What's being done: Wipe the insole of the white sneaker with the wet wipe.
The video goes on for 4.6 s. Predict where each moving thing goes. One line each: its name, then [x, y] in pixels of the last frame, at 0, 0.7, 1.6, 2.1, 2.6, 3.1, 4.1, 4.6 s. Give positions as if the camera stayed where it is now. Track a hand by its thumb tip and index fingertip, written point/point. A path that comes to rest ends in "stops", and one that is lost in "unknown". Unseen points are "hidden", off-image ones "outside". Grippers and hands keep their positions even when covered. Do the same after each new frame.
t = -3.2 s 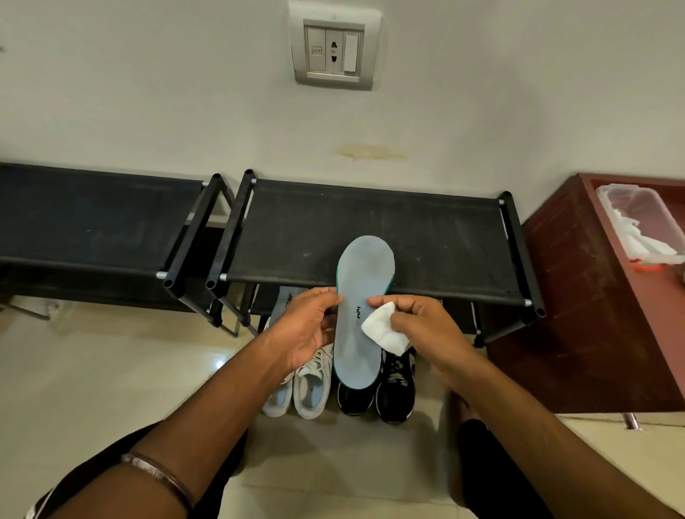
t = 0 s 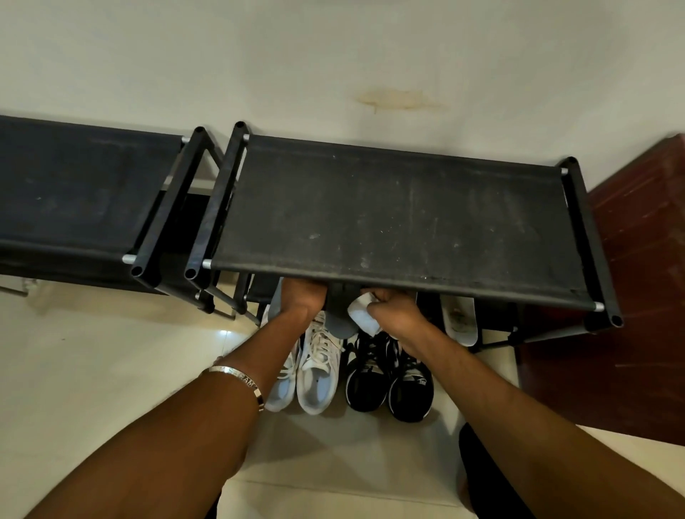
gray-blue foam insole with teal edge: [275, 301] hidden [281, 362] [268, 467] [312, 337] [349, 331] [321, 321] [320, 318]
folded white wet wipe: [364, 314] [305, 313] [317, 348] [330, 442] [389, 287] [384, 221] [375, 219] [373, 232]
left hand: [321, 281]/[321, 273] [271, 286]/[273, 278] [282, 358]/[289, 344] [292, 366]/[311, 366] [319, 271]/[330, 257] [376, 242]/[405, 243] [338, 209]/[392, 240] [335, 211]/[388, 241]
right hand: [374, 310]/[365, 299] [311, 306]/[301, 290] [326, 350]/[301, 341] [340, 437]/[297, 435] [398, 286]/[384, 272] [394, 242]/[374, 210] [395, 232]/[380, 209] [396, 236]/[375, 220]

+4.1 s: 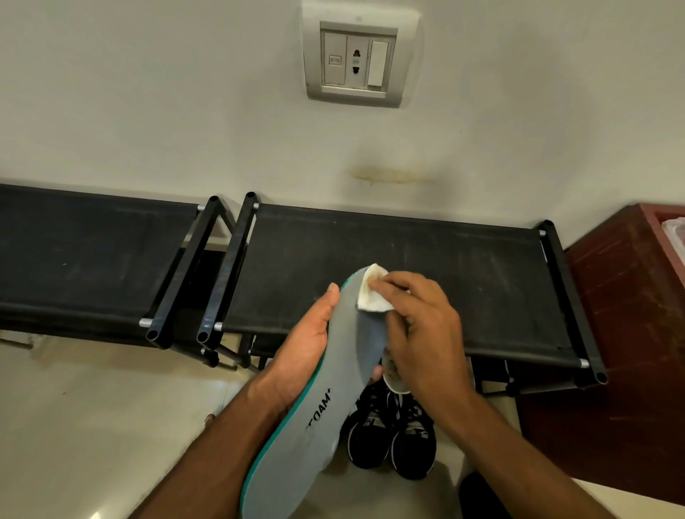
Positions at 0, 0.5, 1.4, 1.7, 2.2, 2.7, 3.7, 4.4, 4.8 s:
gray-blue foam insole with teal edge: [326, 394] [326, 392] [331, 398] [330, 396] [344, 387] [329, 379] [328, 388] [341, 392] [334, 391]
folded white wet wipe: [372, 290] [372, 302] [363, 310] [374, 291] [382, 283] [335, 316] [369, 317] [379, 304] [373, 304]
left hand: [340, 284]/[389, 309] [337, 285]/[385, 311] [352, 289]/[392, 316] [347, 285]/[383, 310] [346, 291]/[383, 302] [322, 273]/[370, 288] [359, 315]/[362, 298] [362, 295]/[375, 309] [360, 301]/[369, 307]
right hand: [391, 302]/[377, 281] [392, 306]/[373, 292] [389, 308]/[373, 291] [393, 307]/[380, 280] [396, 305]/[381, 275] [356, 328]/[338, 303] [365, 313]/[361, 300] [376, 299]/[375, 294] [390, 288]/[380, 286]

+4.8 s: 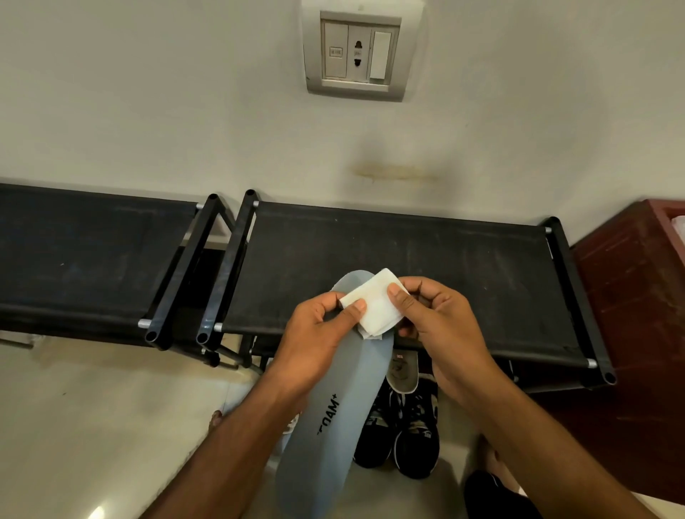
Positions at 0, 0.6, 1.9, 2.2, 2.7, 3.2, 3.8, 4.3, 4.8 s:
gray-blue foam insole with teal edge: [337, 394] [348, 394] [343, 386] [338, 384] [340, 383] [349, 388] [359, 395] [345, 388] [357, 376]
folded white wet wipe: [376, 304] [381, 289] [340, 303] [336, 311] [338, 315] [367, 289] [390, 273] [362, 292] [377, 288]
left hand: [363, 301]/[372, 307] [359, 312]/[363, 290] [337, 296]/[371, 297] [326, 293]/[363, 295] [321, 292]/[358, 295] [334, 298]/[366, 297] [348, 306]/[380, 303] [331, 296]/[368, 297] [348, 292]/[393, 308]
right hand: [393, 288]/[383, 286] [392, 303]/[379, 276] [370, 332]/[344, 287] [367, 339]/[341, 297] [360, 357]/[332, 311] [381, 343]/[356, 286] [398, 313]/[375, 269] [379, 333]/[354, 288] [381, 324]/[361, 280]

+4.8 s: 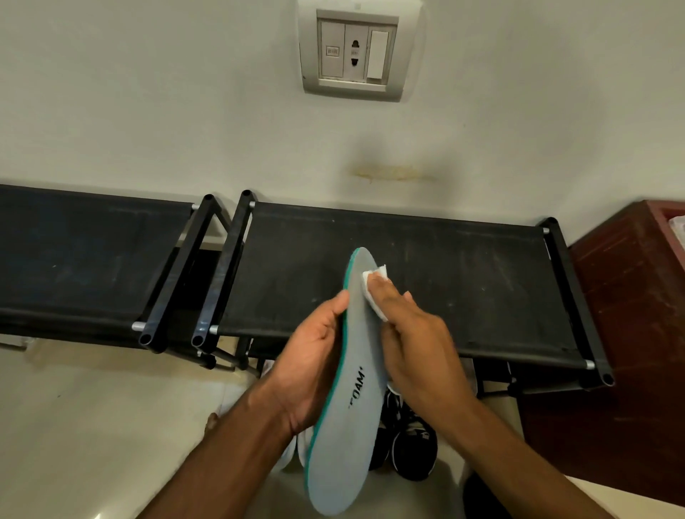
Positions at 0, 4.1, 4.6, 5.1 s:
gray-blue foam insole with teal edge: [354, 380] hidden [345, 345] [344, 348]
folded white wet wipe: [375, 290] hidden [391, 268] [383, 266]

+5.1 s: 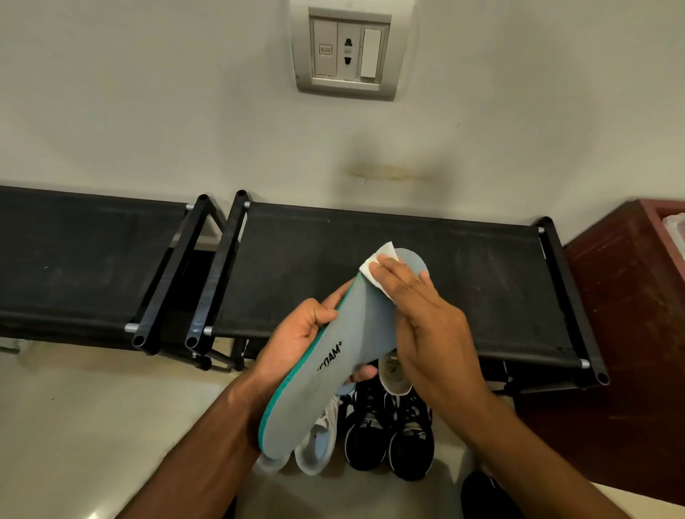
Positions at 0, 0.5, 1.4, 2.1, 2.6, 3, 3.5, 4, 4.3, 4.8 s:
gray-blue foam insole with teal edge: [338, 349] [338, 370] [328, 370] [334, 341] [321, 331] [322, 330] [325, 333] [338, 332] [335, 333] [334, 338]
folded white wet wipe: [378, 266] [354, 274] [353, 292] [357, 287] [370, 279] [371, 283] [370, 283] [377, 277] [365, 281] [359, 285]
left hand: [347, 312]/[377, 281] [360, 298]/[380, 283] [337, 279]/[383, 301] [335, 300]/[364, 275] [318, 294]/[348, 281] [315, 292]/[344, 282] [342, 300]/[353, 296] [336, 290]/[366, 298] [338, 293]/[368, 305] [338, 297]/[368, 312]
right hand: [397, 306]/[375, 266] [391, 313]/[374, 268] [371, 335]/[346, 288] [371, 339]/[347, 288] [392, 319]/[369, 272] [390, 323]/[368, 274] [390, 318]/[369, 272] [389, 315]/[373, 267] [388, 318]/[367, 269] [376, 326]/[358, 274]

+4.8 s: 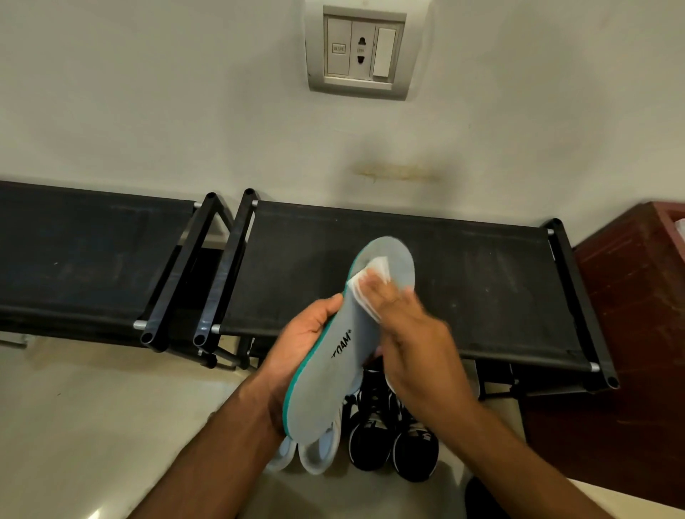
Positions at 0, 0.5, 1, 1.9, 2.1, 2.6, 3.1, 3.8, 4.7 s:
gray-blue foam insole with teal edge: [344, 338] [370, 297] [358, 302] [359, 297] [357, 301] [344, 289] [340, 290] [331, 293] [357, 309]
folded white wet wipe: [368, 285] [354, 290] [360, 285] [335, 307] [381, 276] [320, 330] [326, 320] [298, 345] [360, 285]
left hand: [347, 296]/[377, 312] [338, 293]/[371, 302] [328, 288]/[362, 289] [326, 287]/[364, 297] [331, 289]/[363, 295] [316, 286]/[354, 292] [309, 282]/[345, 288] [307, 285]/[341, 291] [337, 295]/[371, 298]
right hand: [385, 326]/[368, 273] [377, 333]/[359, 276] [378, 330]/[361, 276] [355, 356]/[331, 303] [395, 322]/[376, 270] [353, 381]/[315, 327] [367, 363]/[334, 306] [323, 396]/[290, 344] [367, 320]/[350, 270]

